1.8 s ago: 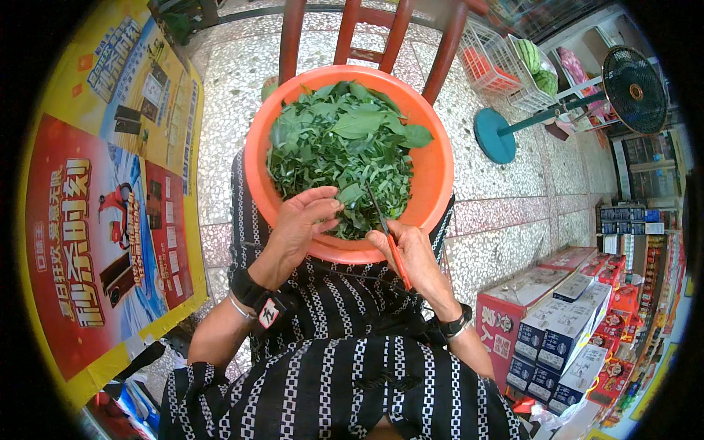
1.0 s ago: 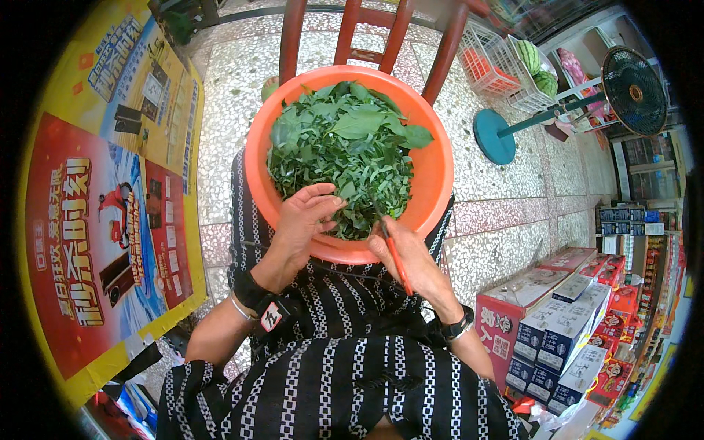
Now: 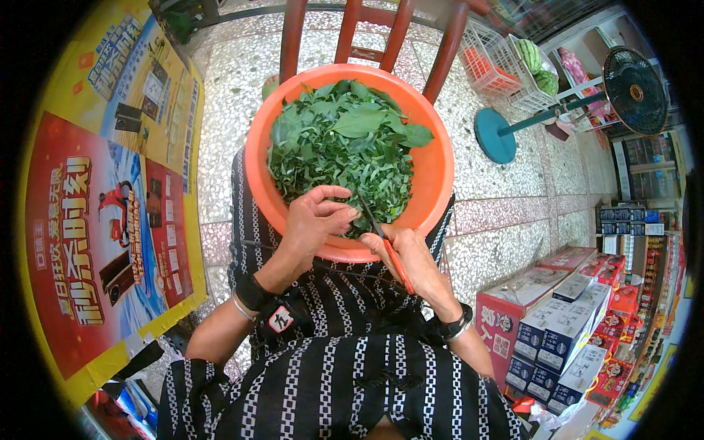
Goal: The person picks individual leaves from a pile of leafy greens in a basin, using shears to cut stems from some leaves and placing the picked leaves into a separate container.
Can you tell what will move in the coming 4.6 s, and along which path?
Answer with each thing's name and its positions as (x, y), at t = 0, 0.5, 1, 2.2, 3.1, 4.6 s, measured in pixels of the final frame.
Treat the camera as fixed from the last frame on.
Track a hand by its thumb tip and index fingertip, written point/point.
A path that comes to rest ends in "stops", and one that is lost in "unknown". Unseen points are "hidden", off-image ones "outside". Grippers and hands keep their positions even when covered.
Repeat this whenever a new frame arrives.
orange-handled shears: (386, 242) (389, 239) (380, 251) (382, 246) (395, 236) (412, 224)
small green leaf: (355, 205) (348, 198) (349, 208) (357, 222) hidden hidden
left hand: (352, 211)/(347, 195) (336, 207)/(335, 186) (333, 199)/(327, 186) (348, 209)/(343, 193) (322, 139)/(305, 113) (355, 193)/(372, 185)
right hand: (361, 239)/(381, 250) (367, 238)/(388, 248) (355, 253)/(382, 246) (362, 242)/(379, 257) (378, 228)/(387, 251) (392, 213)/(394, 223)

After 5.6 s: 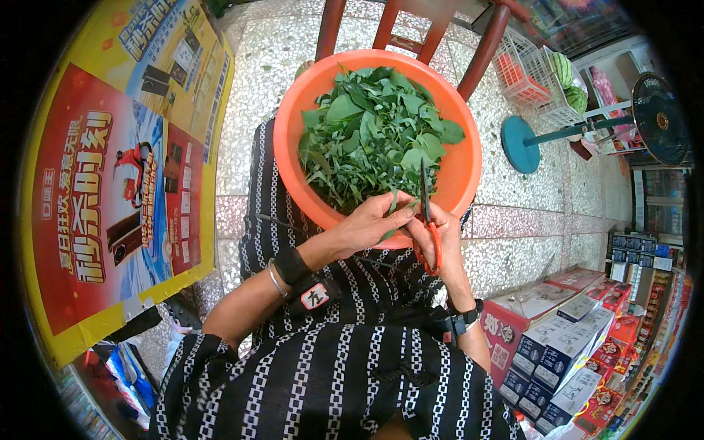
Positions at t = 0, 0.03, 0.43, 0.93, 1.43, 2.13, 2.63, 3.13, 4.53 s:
orange-handled shears: (428, 220) (426, 221) (428, 217) (430, 216) (446, 212) (438, 214) (440, 220) (420, 226) (419, 231)
large green leaf with stem: (393, 217) (393, 217) (390, 234) (389, 239) (399, 226) (398, 218) (372, 189) (381, 201) (381, 204)
left hand: (411, 209)/(417, 209) (411, 210)/(417, 207) (402, 201)/(413, 215) (405, 234)/(410, 225) (390, 186)/(394, 165) (393, 208)/(393, 206) (369, 183)/(368, 186) (373, 195)/(371, 196) (380, 196)/(378, 201)
right hand: (409, 217)/(414, 220) (408, 217)/(412, 220) (408, 213)/(405, 217) (409, 208)/(406, 220) (428, 201)/(428, 210) (417, 201)/(417, 211) (425, 210)/(424, 223) (401, 220)/(412, 227) (397, 225)/(415, 235)

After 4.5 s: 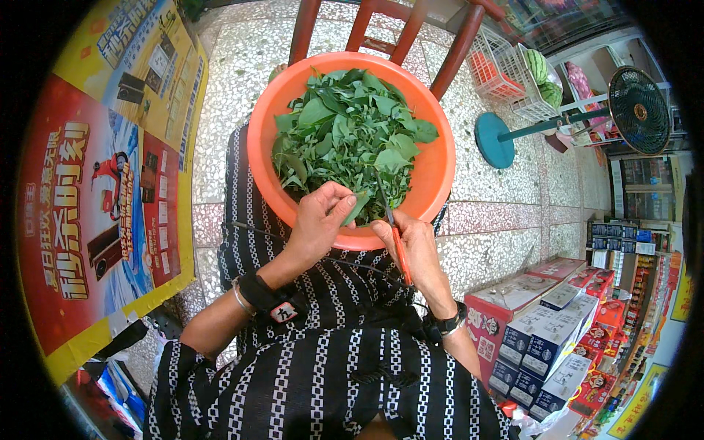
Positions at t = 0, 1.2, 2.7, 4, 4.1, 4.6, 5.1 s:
orange-handled shears: (395, 231) (407, 211) (390, 203) (385, 215) stops
large green leaf with stem: (356, 206) (372, 212) (352, 170) (353, 172) (355, 183) (355, 174) (350, 175)
left hand: (354, 198)/(353, 203) (364, 207)/(367, 202) (344, 167)/(347, 169) (344, 172)/(346, 171) (349, 178)/(351, 178) (345, 176)/(347, 172) (340, 173)/(341, 172)
right hand: (373, 226)/(391, 235) (385, 201)/(387, 209) (367, 199)/(382, 207) (360, 207)/(382, 200) (359, 207)/(379, 206) stops

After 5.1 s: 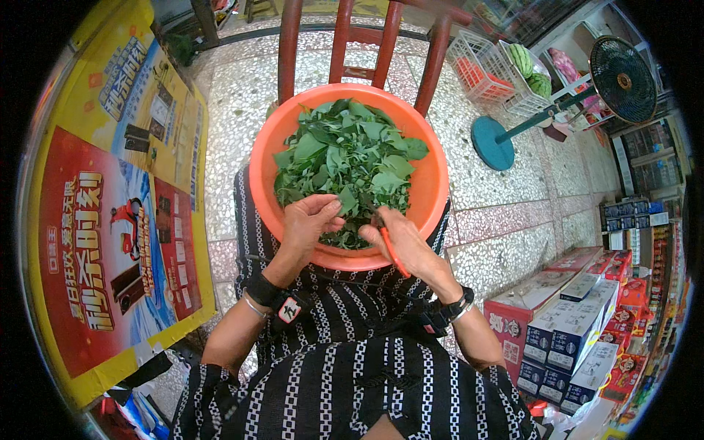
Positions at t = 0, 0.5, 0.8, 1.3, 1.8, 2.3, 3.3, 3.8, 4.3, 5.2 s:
dark green leaf: hidden hidden hidden hidden hidden hidden hidden hidden (278, 161) (351, 208)
left hand: (337, 201)/(338, 200) (337, 203)/(338, 199) (347, 212)/(347, 209) (342, 207)/(344, 203) (338, 206)/(337, 197) (333, 202)/(330, 188) (343, 210)/(335, 192) (270, 175)/(273, 165) (268, 161)/(273, 141) (337, 212)/(327, 195)
right hand: (360, 228)/(382, 227) (361, 226)/(382, 227) (356, 235)/(378, 235) (355, 233)/(380, 226) (359, 231)/(382, 222) (363, 226)/(380, 230) (354, 237)/(372, 238) (365, 229)/(385, 239) (370, 233)/(386, 241) (367, 217)/(367, 219)

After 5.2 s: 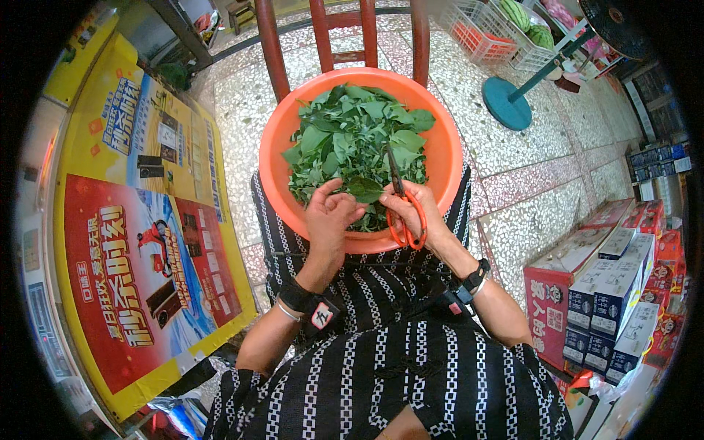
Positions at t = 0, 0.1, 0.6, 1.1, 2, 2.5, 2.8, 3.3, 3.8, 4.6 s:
orange-handled shears: (400, 196) (403, 194) (403, 197) (403, 199) (398, 203) (397, 210) (397, 213) (408, 204) (415, 201) (398, 228)
dark green leaf: (364, 190) (370, 196) (367, 202) (369, 204) (372, 219) (372, 222) (373, 230) (353, 204) (352, 203) (359, 208)
left hand: (350, 196)/(339, 181) (357, 204)/(346, 189) (361, 214)/(347, 195) (371, 210)/(371, 197) (366, 206)/(376, 215) (376, 224)/(385, 224) (376, 222)/(384, 225) (348, 199)/(352, 201) (347, 198)/(351, 200) (354, 203)/(358, 200)
right hand: (381, 197)/(381, 199) (384, 194)/(385, 195) (384, 197)/(390, 207) (384, 200)/(388, 210) (380, 205)/(386, 216) (380, 210)/(389, 220) (379, 215)/(390, 219) (387, 211)/(401, 213) (401, 191)/(395, 200) (375, 234)/(398, 214)

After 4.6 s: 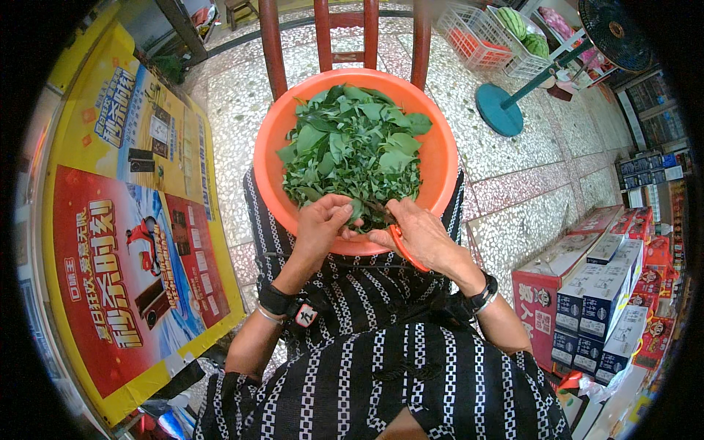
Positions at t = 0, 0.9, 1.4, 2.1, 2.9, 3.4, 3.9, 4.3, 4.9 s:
right hand: (371, 236)/(394, 216) (372, 227)/(395, 219) (366, 229)/(391, 230) (364, 236)/(392, 231) (371, 227)/(392, 222) (365, 234)/(389, 226) (365, 243)/(389, 221) (365, 228)/(390, 225) (362, 237)/(388, 227)

